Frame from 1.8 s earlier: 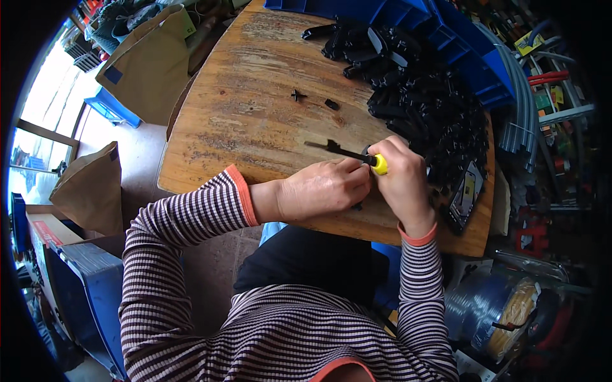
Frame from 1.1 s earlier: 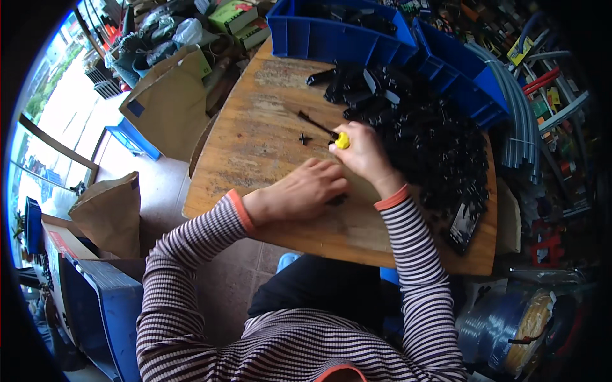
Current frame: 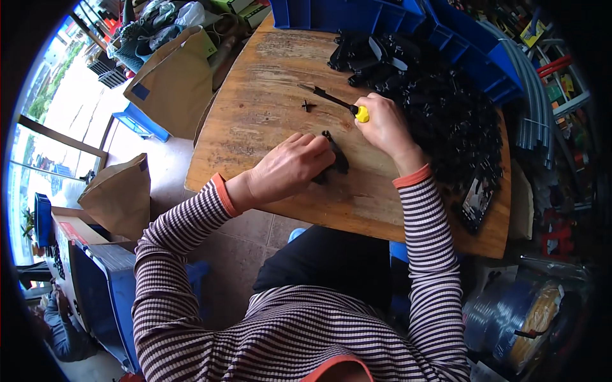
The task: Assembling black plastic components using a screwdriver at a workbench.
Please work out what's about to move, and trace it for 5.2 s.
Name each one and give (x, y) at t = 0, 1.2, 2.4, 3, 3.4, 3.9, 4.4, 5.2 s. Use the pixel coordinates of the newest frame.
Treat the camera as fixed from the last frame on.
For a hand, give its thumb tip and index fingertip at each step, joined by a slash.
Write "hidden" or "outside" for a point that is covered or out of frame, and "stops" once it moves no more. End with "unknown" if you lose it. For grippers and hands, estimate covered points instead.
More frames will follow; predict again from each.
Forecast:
yellow-handled screwdriver: (355, 111) (451, 122) (410, 150) (416, 154) (408, 161) (480, 147) (439, 133) (402, 146)
long black plastic part: (334, 155) (373, 176) hidden hidden hidden hidden hidden hidden
long black plastic part: hidden hidden (344, 49) (384, 168) (390, 168) (394, 171) (391, 167) hidden
long black plastic part: hidden hidden hidden (337, 59) (337, 59) (337, 59) (337, 59) (323, 54)
left hand: (312, 170)/(338, 152) (357, 200)/(378, 184) (337, 55)/(346, 44) (372, 182)/(380, 169) (372, 196)/(395, 184) (368, 201)/(390, 188) (371, 196)/(393, 187) (321, 61)/(319, 51)
right hand: (357, 117)/(357, 111) (393, 129)/(395, 127) (412, 157)/(414, 147) (402, 152)/(409, 146) (401, 157)/(406, 152) (411, 136)/(416, 132) (414, 122)/(419, 122) (401, 150)/(407, 145)

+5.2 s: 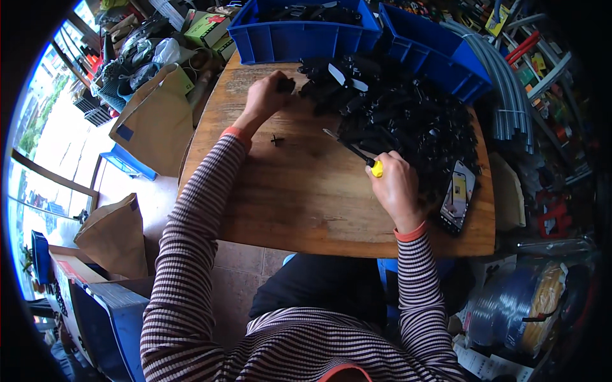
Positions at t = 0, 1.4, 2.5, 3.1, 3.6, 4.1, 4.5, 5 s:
yellow-handled screwdriver: (371, 164) (379, 178) (413, 175) (414, 172) (404, 175) (370, 176) (374, 177) (376, 173)
long black plastic part: (286, 86) (353, 200) (352, 204) hidden hidden hidden hidden hidden
long black plastic part: hidden hidden hidden (282, 83) (353, 192) (354, 210) (356, 209) (356, 203)
left hand: (285, 93)/(283, 83) (339, 229)/(356, 209) (343, 199)/(357, 190) (280, 86)/(279, 74) (344, 190)/(357, 181) (347, 221)/(357, 210) stops
right hand: (370, 168)/(376, 162) (369, 178)/(375, 174) (403, 171)/(406, 164) (400, 172)/(407, 173) (386, 173)/(391, 166) (362, 173)/(364, 168) (368, 176)/(369, 169) (371, 175)/(369, 165)

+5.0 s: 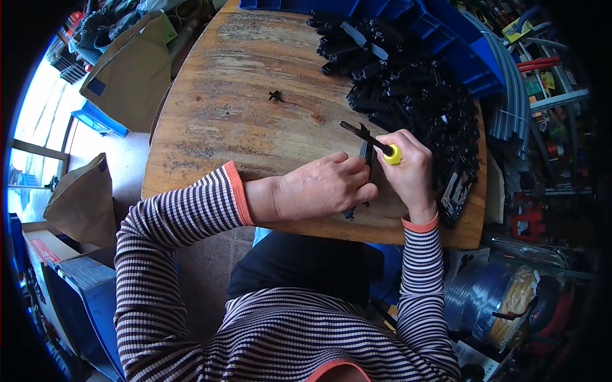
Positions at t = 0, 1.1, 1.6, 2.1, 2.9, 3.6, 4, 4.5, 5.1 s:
yellow-handled screwdriver: (386, 150) (403, 148) (381, 154) (420, 145) (374, 170) (400, 141) (383, 127) (407, 127) (403, 146)
long black plastic part: hidden hidden hidden (347, 57) (365, 165) (360, 141) hidden hidden hidden
long black plastic part: hidden hidden hidden hidden hidden hidden hidden (302, 32) (350, 165)
left hand: (349, 199)/(361, 188) (354, 165)/(367, 155) outside (341, 56)/(355, 46) (342, 196)/(357, 185) (349, 133)/(361, 120) (312, 54)/(311, 40) (306, 40)/(310, 30) (337, 156)/(350, 151)
right hand: (379, 150)/(381, 140) (396, 147)/(404, 143) (382, 157)/(385, 146) (402, 140)/(411, 132) (377, 160)/(380, 154) (395, 134)/(402, 129) (380, 133)/(387, 125) (393, 125)/(402, 121) (385, 141)/(390, 137)

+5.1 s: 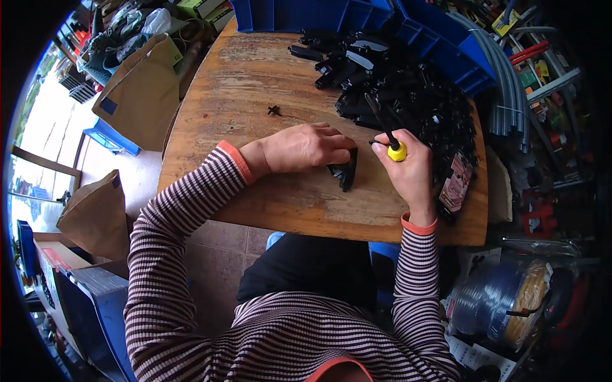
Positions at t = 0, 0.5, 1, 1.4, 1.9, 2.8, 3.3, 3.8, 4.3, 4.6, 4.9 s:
yellow-handled screwdriver: (394, 146) (357, 158) (442, 118) (431, 116) (340, 141) (339, 140) (379, 155) (367, 161) (445, 117) (389, 146) (373, 146)
long black plastic part: (346, 169) (344, 185) (350, 177) (344, 175) (343, 188) (346, 188) (351, 176) (345, 186) (350, 177) (334, 136) hidden
left hand: (333, 161)/(344, 155) (332, 194)/(349, 184) (334, 195)/(348, 185) (332, 192)/(348, 184) (332, 192)/(346, 184) (333, 193)/(348, 185) (334, 192)/(349, 184) (332, 193)/(348, 185) (338, 187)/(357, 178) (316, 132)/(327, 121) (289, 46)/(295, 41)
right hand: (376, 144)/(381, 139) (361, 154)/(362, 149) (366, 117)/(371, 117) (402, 98)/(403, 101) (343, 147)/(345, 137) (341, 148)/(343, 138) (369, 155)/(373, 146) (365, 157)/(366, 152) (393, 102)/(396, 103) (385, 150)/(386, 140) (376, 152)/(380, 147)

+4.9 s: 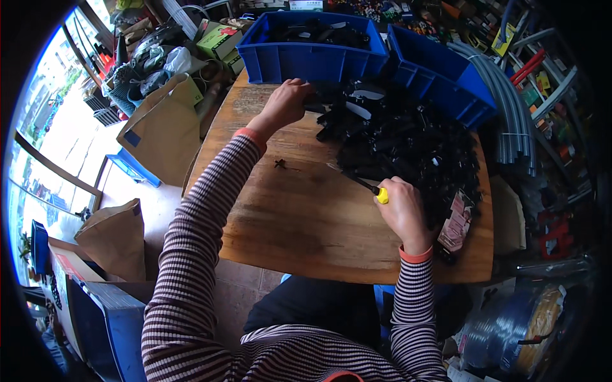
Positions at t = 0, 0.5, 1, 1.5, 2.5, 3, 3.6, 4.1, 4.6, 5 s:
yellow-handled screwdriver: (377, 192) (395, 177) (371, 194) (379, 159) (378, 202) (410, 194) (388, 197) (376, 198) (353, 207) (367, 194)
long black plastic part: (314, 105) (349, 198) (345, 230) (349, 230) hidden hidden hidden hidden hidden hidden
long black plastic part: hidden hidden hidden hidden hidden (365, 177) (348, 227) (349, 207) (350, 210) (354, 207)
left hand: (301, 97)/(306, 93) (343, 205)/(341, 193) (332, 243)/(351, 229) (335, 246)/(352, 229) (342, 65)/(341, 57) (349, 177)/(363, 166) (336, 223)/(350, 216) (329, 234)/(347, 224) (332, 238)/(345, 229) (331, 243)/(345, 231)
right hand: (380, 198)/(383, 193) (379, 183)/(387, 176) (364, 192)/(370, 190) (371, 157)/(373, 159) (384, 207)/(384, 193) (394, 192)/(400, 185) (376, 196)/(382, 191) (368, 198)/(371, 191) (361, 206)/(360, 198) (365, 199)/(367, 189)

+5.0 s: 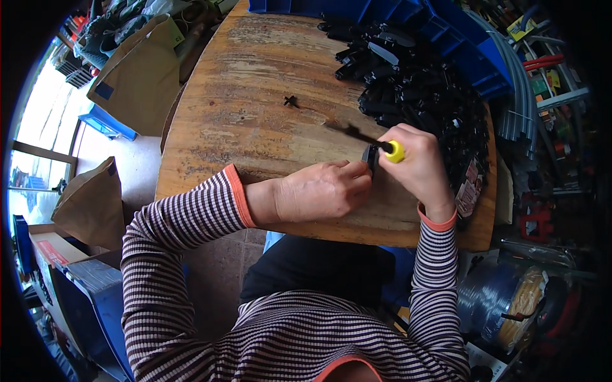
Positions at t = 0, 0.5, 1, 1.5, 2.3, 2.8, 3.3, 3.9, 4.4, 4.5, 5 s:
yellow-handled screwdriver: (386, 147) (375, 155) (369, 162) (459, 131) (409, 187) (413, 180) (417, 158) (378, 147) (412, 109) (452, 117) (430, 201)
long black plastic part: hidden hidden hidden hidden (339, 52) (356, 165) (365, 169) (368, 179) (366, 175) (371, 172) (334, 84)
left hand: (341, 200)/(357, 186) (342, 203)/(359, 188) (340, 205)/(356, 191) (347, 192)/(367, 181) (333, 55)/(339, 42) (366, 148)/(359, 145) (350, 194)/(374, 182) (354, 197)/(369, 185) (345, 201)/(370, 186) (351, 196)/(376, 183) (339, 97)/(349, 78)
right hand: (383, 153)/(388, 141) (378, 158)/(379, 144) (375, 156)/(378, 147) (422, 111)/(426, 110) (408, 187)/(412, 181) (407, 187)/(416, 179) (406, 166)/(416, 160) (380, 149)/(383, 139) (422, 93)/(416, 95) (422, 94)/(414, 98) (418, 207)/(424, 195)

